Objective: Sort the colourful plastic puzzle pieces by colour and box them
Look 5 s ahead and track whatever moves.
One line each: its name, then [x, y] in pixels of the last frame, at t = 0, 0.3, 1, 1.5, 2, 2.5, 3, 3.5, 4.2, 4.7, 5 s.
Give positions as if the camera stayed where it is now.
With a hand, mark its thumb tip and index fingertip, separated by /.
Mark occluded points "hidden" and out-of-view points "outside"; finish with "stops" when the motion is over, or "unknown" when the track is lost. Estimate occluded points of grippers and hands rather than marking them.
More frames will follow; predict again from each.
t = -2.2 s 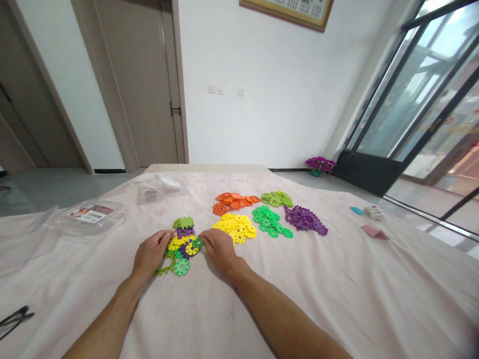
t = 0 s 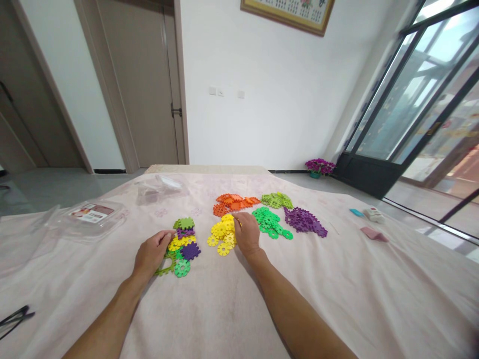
solid purple gear piece: [191, 251] [189, 253] [198, 239] [274, 207] [291, 211] hidden hidden hidden hidden hidden hidden
purple toothed piece: [186, 233] [186, 233] [186, 233] [186, 233] [186, 233] [186, 233] [188, 234] [192, 231] [290, 204] hidden hidden
right hand: [235, 219]/[230, 217] [192, 257]/[188, 247] [203, 240]/[199, 235] [278, 212]/[279, 207] [290, 215]/[293, 206] [217, 236]/[207, 234] [196, 236]/[192, 228] [199, 231]/[198, 232] [287, 211]/[286, 211] [234, 213]/[235, 208] [199, 240]/[194, 237]

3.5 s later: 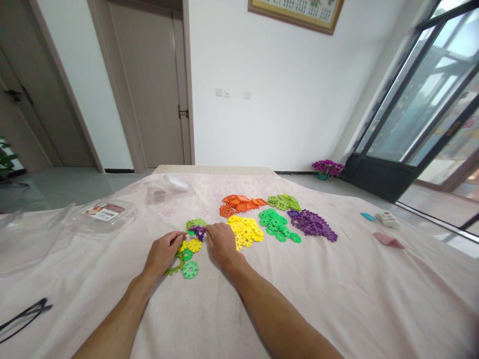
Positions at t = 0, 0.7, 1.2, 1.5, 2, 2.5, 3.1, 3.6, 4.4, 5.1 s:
purple toothed piece: [199, 231] [299, 207] hidden hidden hidden hidden hidden hidden hidden hidden
yellow snowflake disc: [195, 245] [195, 245] [195, 245] [195, 245] [192, 246] [210, 231] hidden hidden hidden hidden
green snowflake disc: [186, 254] [186, 254] [186, 254] [186, 254] [186, 254] [186, 254] [186, 254] [186, 254] [186, 254] [194, 246]
left hand: [183, 235]/[186, 235] [183, 237]/[186, 237] [183, 237]/[186, 236] [183, 236]/[186, 236] [182, 236]/[186, 235] [179, 233]/[182, 232] [180, 235]/[184, 231] [182, 235]/[185, 232] [175, 232]/[178, 229] [175, 233]/[179, 231]
right hand: [206, 232]/[205, 232] [295, 213]/[294, 214] [241, 215]/[241, 209] [206, 241]/[202, 238] [193, 251]/[187, 244] [209, 234]/[205, 226] [201, 243]/[193, 238] [192, 255]/[194, 256] [202, 240]/[198, 238] [196, 248]/[196, 245]

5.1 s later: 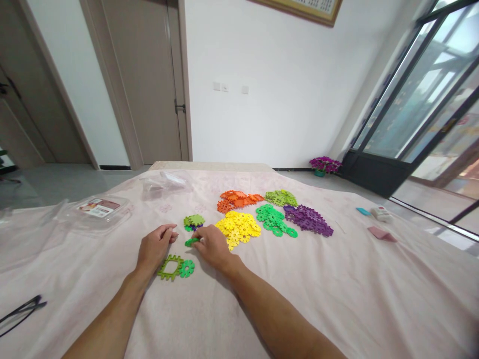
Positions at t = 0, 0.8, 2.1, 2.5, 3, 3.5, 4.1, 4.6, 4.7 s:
green snowflake disc: [186, 268] [186, 268] [255, 211] hidden hidden hidden hidden hidden hidden
lime toothed square frame: [171, 267] [171, 267] [171, 267] [171, 267] [171, 269] [199, 236] [277, 198] hidden hidden
right hand: [194, 243]/[193, 241] [258, 208]/[253, 205] [258, 211]/[254, 210] [246, 211]/[240, 207] [161, 279]/[176, 264] [198, 237]/[202, 237] [276, 194]/[281, 194] [211, 221]/[207, 213] [197, 226]/[196, 216]

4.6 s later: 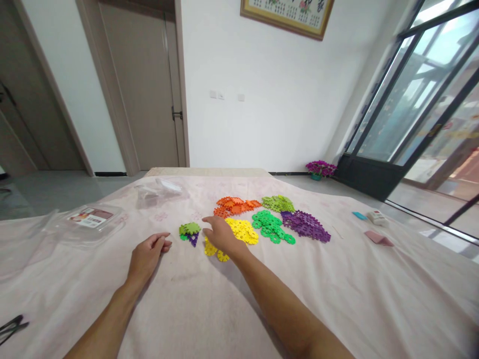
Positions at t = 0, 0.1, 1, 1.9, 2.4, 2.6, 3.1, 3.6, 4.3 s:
solid lime gear piece: [190, 228] [188, 229] [195, 216] hidden hidden hidden hidden hidden hidden
purple triangle piece: [193, 239] [193, 239] [193, 239] [193, 239] [192, 235] [191, 236] [190, 235] [269, 212] hidden
right hand: [206, 229]/[203, 221] [192, 235]/[191, 224] [198, 220]/[198, 222] [248, 216]/[244, 213] [195, 242]/[199, 239] [198, 242]/[197, 241] [198, 239]/[197, 239] [274, 215]/[270, 211] [235, 234]/[227, 231]

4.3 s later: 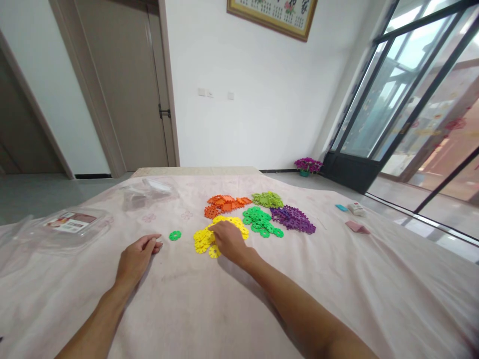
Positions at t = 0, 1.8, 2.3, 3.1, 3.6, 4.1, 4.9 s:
left hand: [156, 240]/[159, 237] [169, 247]/[169, 239] [168, 247]/[170, 243] [168, 245]/[171, 244] [168, 246]/[171, 244] [169, 245]/[172, 242] [218, 260]/[208, 227]
right hand: [225, 231]/[217, 229] [267, 218]/[263, 213] [275, 218]/[274, 220] [264, 203]/[262, 204] [241, 199]/[240, 201] [248, 211]/[248, 212] [213, 210]/[214, 217]

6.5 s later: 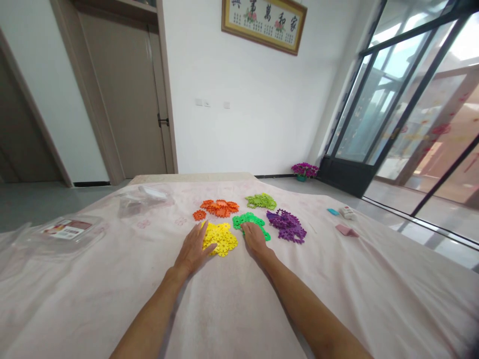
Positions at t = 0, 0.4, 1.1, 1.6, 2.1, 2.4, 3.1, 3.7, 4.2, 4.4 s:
clear plastic box: [13, 255] [13, 255] [13, 255] [13, 255] outside outside [104, 275] [165, 258] stops
left hand: [213, 244]/[207, 223] [204, 234]/[197, 218] [74, 243]/[42, 255] [14, 267]/outside outside outside [106, 279]/[110, 267] [164, 272]/[162, 257] [167, 272]/[161, 239] [168, 273]/[159, 240]
right hand: [244, 223]/[240, 231] [210, 239]/[204, 247] [195, 261]/[191, 267] [195, 260]/[191, 267] [194, 260]/[191, 268] [194, 261]/[191, 268] [195, 261]/[192, 267] [199, 259]/[196, 243] [191, 262]/[197, 244] [193, 264]/[187, 256]

